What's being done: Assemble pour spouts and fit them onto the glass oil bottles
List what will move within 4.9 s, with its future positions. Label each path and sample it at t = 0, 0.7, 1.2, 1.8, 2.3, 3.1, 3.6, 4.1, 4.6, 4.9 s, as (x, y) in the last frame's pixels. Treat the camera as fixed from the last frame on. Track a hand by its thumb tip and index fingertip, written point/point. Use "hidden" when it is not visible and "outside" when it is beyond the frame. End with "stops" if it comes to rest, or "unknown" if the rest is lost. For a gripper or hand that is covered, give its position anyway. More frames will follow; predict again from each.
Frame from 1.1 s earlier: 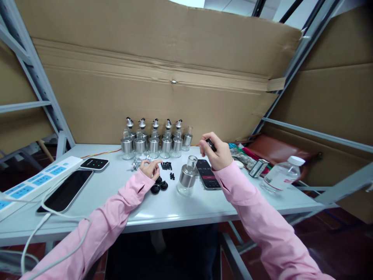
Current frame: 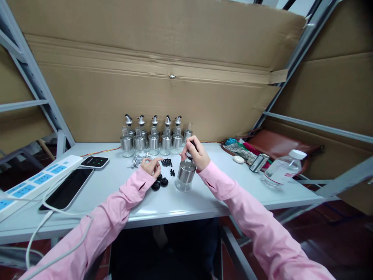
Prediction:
glass oil bottle with steel sleeve: (186, 173) (186, 149) (188, 141) stops
assembled pour spout with black lever: (191, 149) (190, 132) (194, 126) stops
left hand: (157, 167)/(163, 161) (157, 168)/(163, 160) (157, 168)/(163, 160) (149, 159)/(153, 153) (152, 167)/(154, 167) (142, 166)/(144, 159) (148, 162)/(151, 161) (157, 161)/(158, 161) (156, 166)/(157, 164) (155, 164)/(155, 165)
right hand: (187, 142)/(188, 146) (187, 142)/(191, 129) (193, 137)/(197, 127) (177, 146)/(175, 141) (171, 155)/(168, 157) (173, 154)/(169, 155) (172, 154)/(168, 155) (161, 159)/(159, 158) (162, 160)/(160, 160) (169, 164)/(169, 164)

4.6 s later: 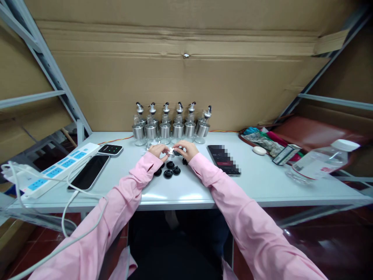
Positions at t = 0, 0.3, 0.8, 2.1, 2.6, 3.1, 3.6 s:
silver spout body: hidden hidden hidden hidden hidden (148, 145) (157, 146)
right hand: (173, 149)/(172, 149) (181, 153)/(181, 154) (182, 157)/(183, 157) (180, 150)/(182, 152) (180, 147)/(182, 149) (177, 143)/(179, 147) (169, 144)/(172, 146)

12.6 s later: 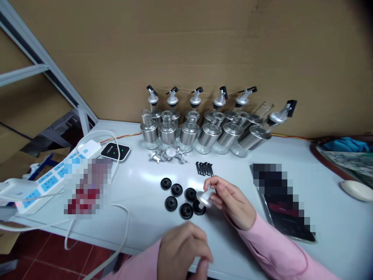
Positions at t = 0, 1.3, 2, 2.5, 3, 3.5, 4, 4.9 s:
silver spout body: (206, 197) (199, 190) (210, 198) (199, 187) (196, 184) (203, 189) (208, 193) (220, 181)
left hand: (203, 242)/(208, 246) (196, 206)/(204, 197) (215, 218)/(210, 201) (206, 206)/(196, 188) (200, 194)/(192, 182) (205, 199)/(199, 187) (205, 206)/(204, 188) (178, 194)/(184, 185)
right hand: (215, 183)/(204, 191) (207, 194)/(205, 201) (211, 197)/(208, 195) (209, 188)/(202, 185) (214, 189)/(208, 189) (214, 188)/(209, 183) (214, 190)/(211, 184) (228, 184)/(225, 175)

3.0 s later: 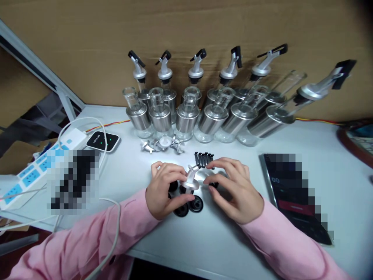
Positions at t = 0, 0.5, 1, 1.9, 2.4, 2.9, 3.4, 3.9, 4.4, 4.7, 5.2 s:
silver spout body: (192, 180) (200, 186) (205, 192) (221, 176) (210, 178) (208, 178) (209, 180) (208, 182) (206, 189) (206, 193) (207, 188)
black rubber stopper: (173, 185) hidden hidden (175, 182) (189, 178) (193, 180) (195, 182) (197, 183) (195, 191) (195, 194) (196, 191)
left hand: (195, 194)/(186, 179) (201, 199)/(195, 184) (200, 208)/(201, 185) (171, 189)/(179, 178) (180, 180)/(195, 179) (186, 187)/(200, 179) (185, 184)/(186, 185) (187, 185)/(193, 173) (190, 193)/(203, 176) (189, 195)/(202, 184) (190, 192)/(201, 177)
right hand: (213, 184)/(206, 184) (213, 184)/(208, 178) (213, 188)/(209, 181) (230, 180)/(227, 170) (217, 180)/(213, 175) (216, 180)/(211, 175) (219, 182)/(212, 178) (213, 183)/(206, 177) (213, 192)/(207, 186) (212, 198)/(204, 191) (213, 190)/(209, 171)

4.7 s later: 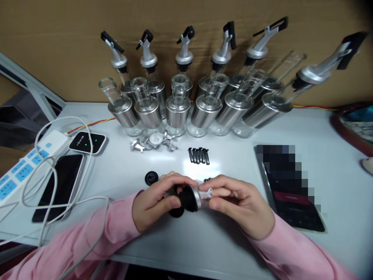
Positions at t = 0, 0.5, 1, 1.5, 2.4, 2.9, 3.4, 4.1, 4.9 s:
silver spout body: (200, 196) (202, 190) (192, 188) (187, 181) (184, 189) (185, 192) (185, 197) (190, 184) (187, 182)
black rubber stopper: (188, 198) (189, 194) (187, 195) (188, 193) (185, 204) (186, 206) (187, 211) (190, 198) (186, 196)
left hand: (182, 200)/(196, 184) (183, 196)/(194, 177) (190, 205)/(198, 176) (187, 200)/(188, 178) (180, 210)/(179, 195) (181, 210)/(178, 201) (181, 213)/(177, 205) (188, 202)/(185, 186) (185, 198)/(186, 187)
right hand: (206, 201)/(198, 192) (208, 191)/(203, 170) (192, 211)/(193, 183) (198, 196)/(190, 180) (194, 207)/(185, 191) (195, 208)/(184, 197) (196, 211)/(186, 206) (195, 201)/(195, 192) (213, 166)/(212, 160)

